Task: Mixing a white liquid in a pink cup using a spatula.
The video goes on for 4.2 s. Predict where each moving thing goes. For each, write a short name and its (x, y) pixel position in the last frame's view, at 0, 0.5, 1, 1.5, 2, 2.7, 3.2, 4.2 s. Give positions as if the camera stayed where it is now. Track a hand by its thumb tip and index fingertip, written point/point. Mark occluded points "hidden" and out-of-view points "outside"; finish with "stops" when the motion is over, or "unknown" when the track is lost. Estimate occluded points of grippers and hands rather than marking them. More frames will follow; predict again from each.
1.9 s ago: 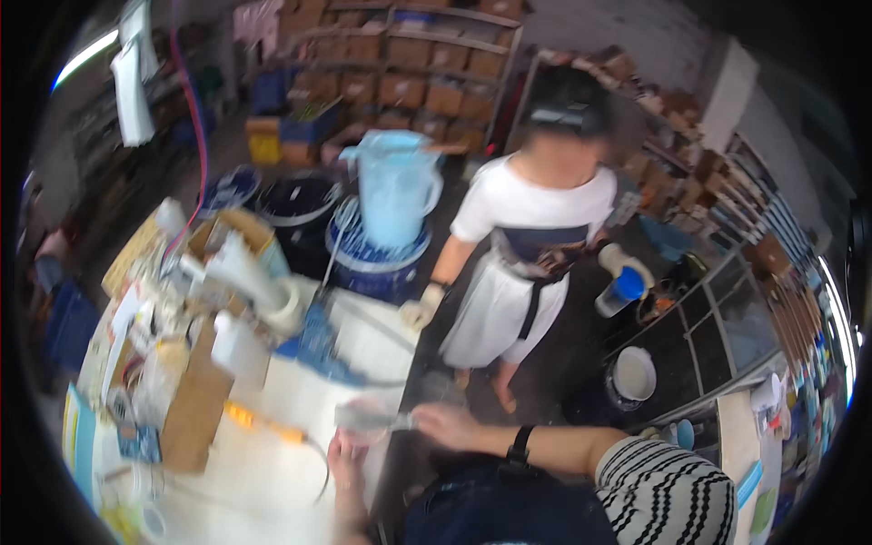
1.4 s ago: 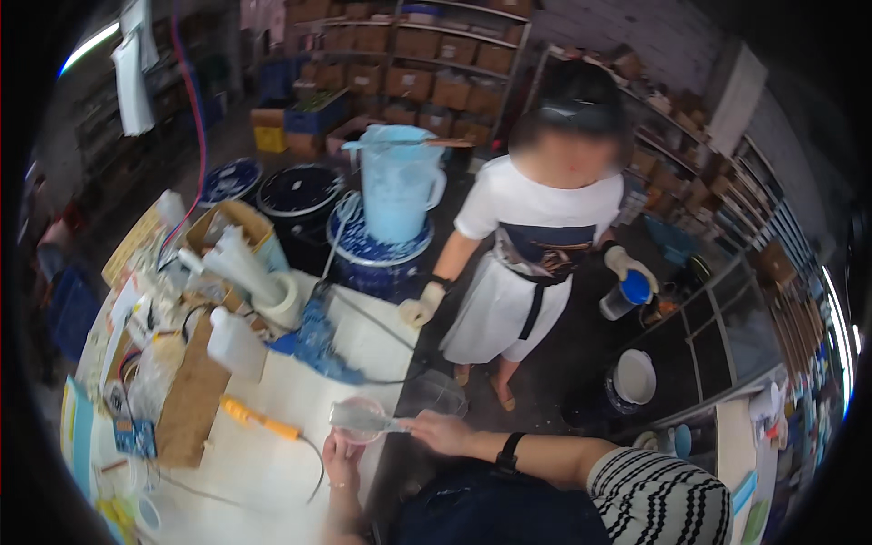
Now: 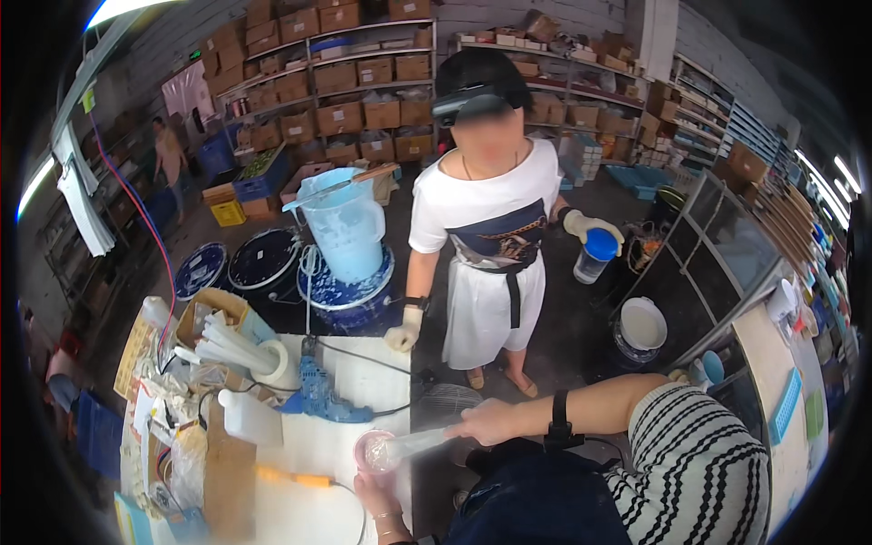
metal spatula with wooden handle: (420, 441) (417, 445) (433, 412) (420, 414) (437, 417) (437, 417) (439, 420) (431, 420)
left hand: (363, 471)/(367, 472) (365, 470)/(369, 469) (373, 466)/(371, 463) (365, 483)/(357, 480) (414, 464)/(418, 458) (413, 461)/(416, 458) (418, 496)/(407, 491) (374, 486)/(358, 479)
right hand: (469, 435)/(447, 434) (452, 445)/(432, 443) (475, 410)/(457, 403) (457, 421)/(456, 409) (473, 428)/(470, 417) (472, 428)/(470, 416) (475, 432)/(472, 419) (469, 428)/(464, 418)

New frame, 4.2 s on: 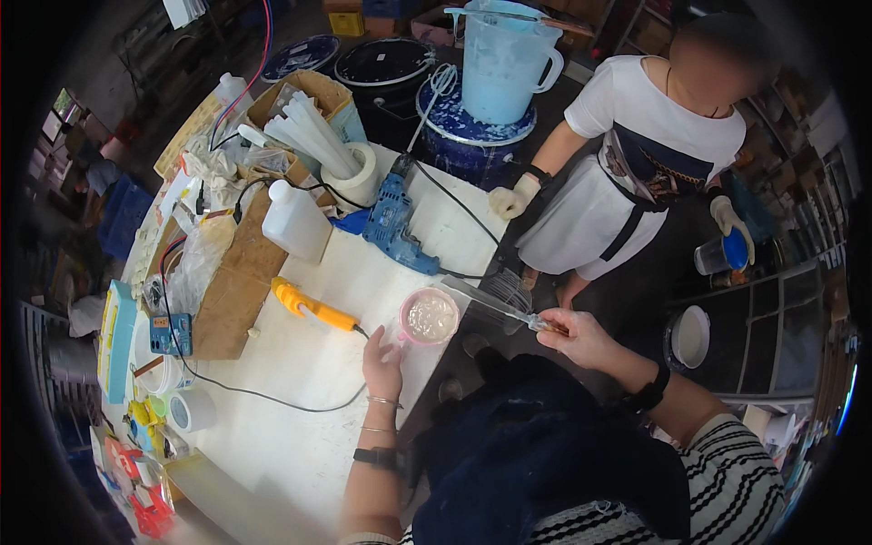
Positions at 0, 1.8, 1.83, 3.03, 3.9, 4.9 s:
pink cup: (428, 317) (448, 336) (447, 335) (438, 310) stops
metal spatula with wooden handle: (504, 308) (463, 316) (462, 315) (470, 338) hidden (470, 337)
left hand: (396, 346)/(384, 331) (420, 332)/(421, 343) (420, 332)/(422, 342) (443, 339)/(425, 318) (439, 339)/(426, 296) (439, 340)/(416, 295)
right hand: (539, 339)/(537, 324) (495, 320)/(494, 302) (496, 319)/(494, 301) (484, 336)/(488, 363) (490, 339)/(492, 324) (481, 333)/(474, 357)

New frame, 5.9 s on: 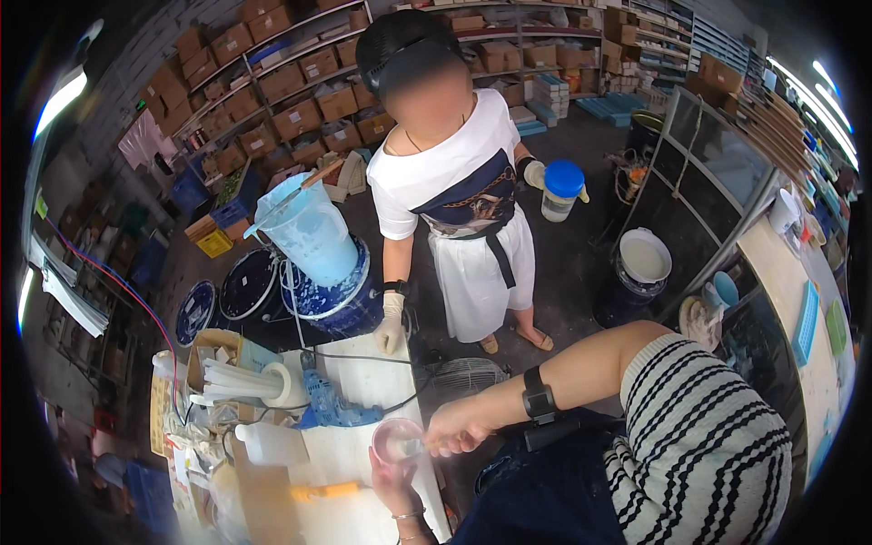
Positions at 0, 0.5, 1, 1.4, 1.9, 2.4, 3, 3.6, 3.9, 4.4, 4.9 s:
pink cup: (398, 443) (396, 446) (397, 447) (397, 448) (399, 448) (402, 448) (405, 450) (409, 464) (402, 450) (396, 443) (394, 440)
left hand: (397, 465)/(373, 450) (390, 466)/(388, 472) stops

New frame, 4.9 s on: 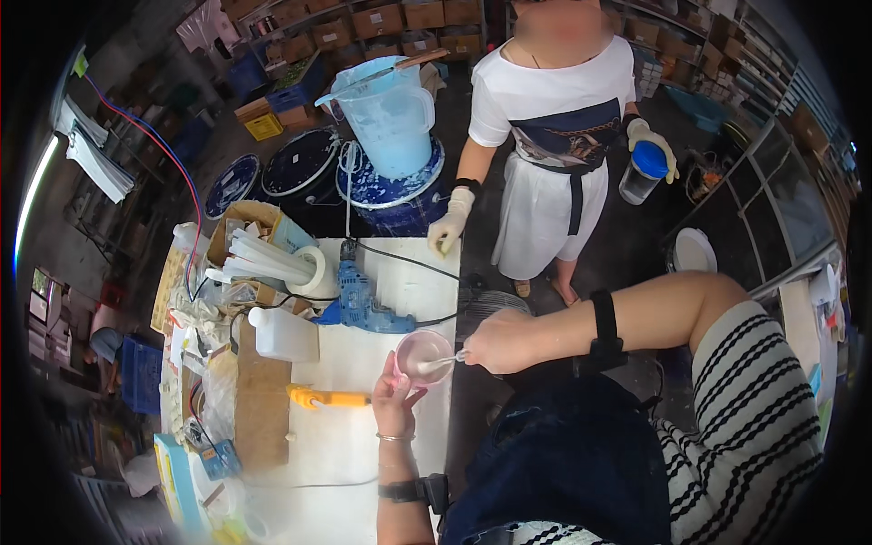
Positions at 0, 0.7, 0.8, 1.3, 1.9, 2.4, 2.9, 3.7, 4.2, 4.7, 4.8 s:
pink cup: (424, 358) (427, 364) (426, 362) (423, 362) (450, 384) (435, 368) (426, 363) (456, 384) (439, 363) stops
metal spatula with wooden handle: (446, 361) (456, 353) (461, 361) (437, 377) (449, 366) (458, 358) (451, 383) (460, 367) (465, 357) (460, 366) (460, 367)
left hand: (406, 376)/(402, 385) (416, 381)/(404, 376) (421, 380)/(399, 355) (411, 386)/(400, 372) (426, 383)/(423, 390) (417, 382)/(410, 390) (425, 384)/(399, 359) (432, 387)/(429, 393) (421, 380)/(416, 390) (416, 382)/(399, 362) (416, 383)/(401, 362)
right hand: (475, 359)/(488, 356) (478, 352)/(485, 354) (477, 356)/(487, 366) (454, 370)/(459, 388) (457, 366)/(458, 357) (477, 356)/(491, 356) (465, 377)/(463, 397) (467, 368)/(468, 361) (480, 354)/(499, 359) (464, 365)/(481, 368) (474, 359)/(483, 356)

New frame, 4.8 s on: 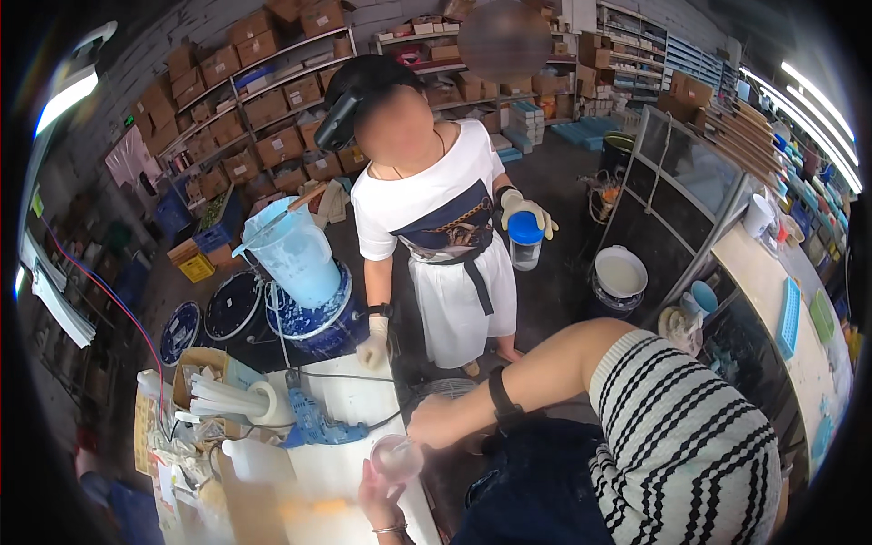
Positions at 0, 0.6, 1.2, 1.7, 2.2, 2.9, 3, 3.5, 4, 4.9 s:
metal spatula with wooden handle: (413, 453) (411, 464) (414, 462) (418, 460) (405, 449) (387, 438) (395, 438) (404, 463) (407, 450) (415, 445)
left hand: (381, 476)/(365, 463) (380, 481)/(369, 469) (392, 476)/(377, 464) (395, 473)/(371, 458) (367, 472)/(370, 479) (374, 471)/(371, 479) (373, 470)/(371, 478) (390, 471)/(379, 473) stops
right hand: (423, 443)/(432, 438) (418, 453)/(435, 463) (439, 435)/(441, 432) (431, 459)/(448, 462) (427, 451)/(435, 443) (420, 427)/(418, 421) (426, 430)/(429, 425) (419, 455)/(419, 472) (426, 445)/(439, 448) (429, 438)/(446, 443)

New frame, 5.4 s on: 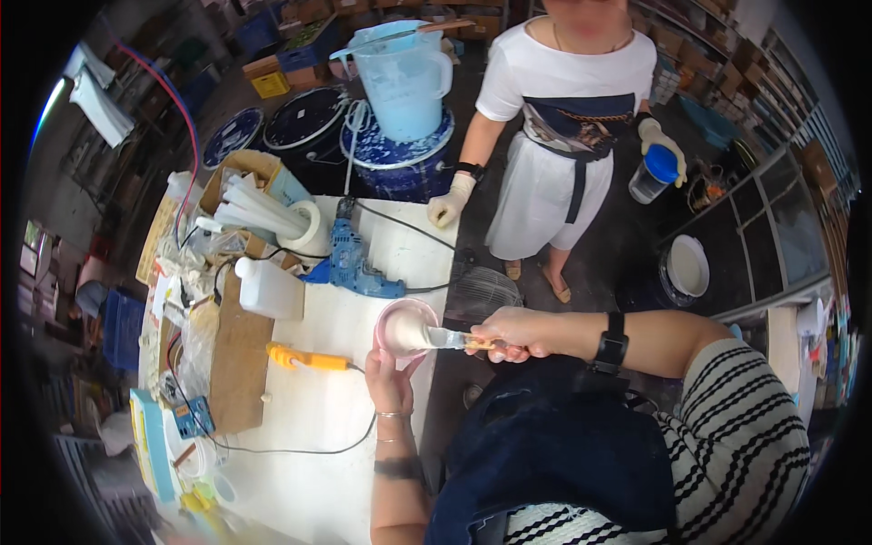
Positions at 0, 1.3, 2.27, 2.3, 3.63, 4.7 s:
pink cup: (406, 331) (413, 330) (444, 335) (445, 335) (498, 331) (454, 356)
metal spatula with wooden handle: (448, 339) (444, 327) (466, 332) (469, 329) (545, 314) (572, 293)
left hand: (386, 351)/(388, 356) (384, 344)/(395, 342) (402, 343)/(420, 335) (404, 343)/(422, 335) (478, 342)/(457, 314) (420, 365)/(425, 374)
right hand: (473, 330)/(475, 355) (495, 335)/(481, 318) (505, 341)/(494, 355) (507, 338)/(497, 353) (585, 310)/(581, 325) (609, 300)/(602, 300)

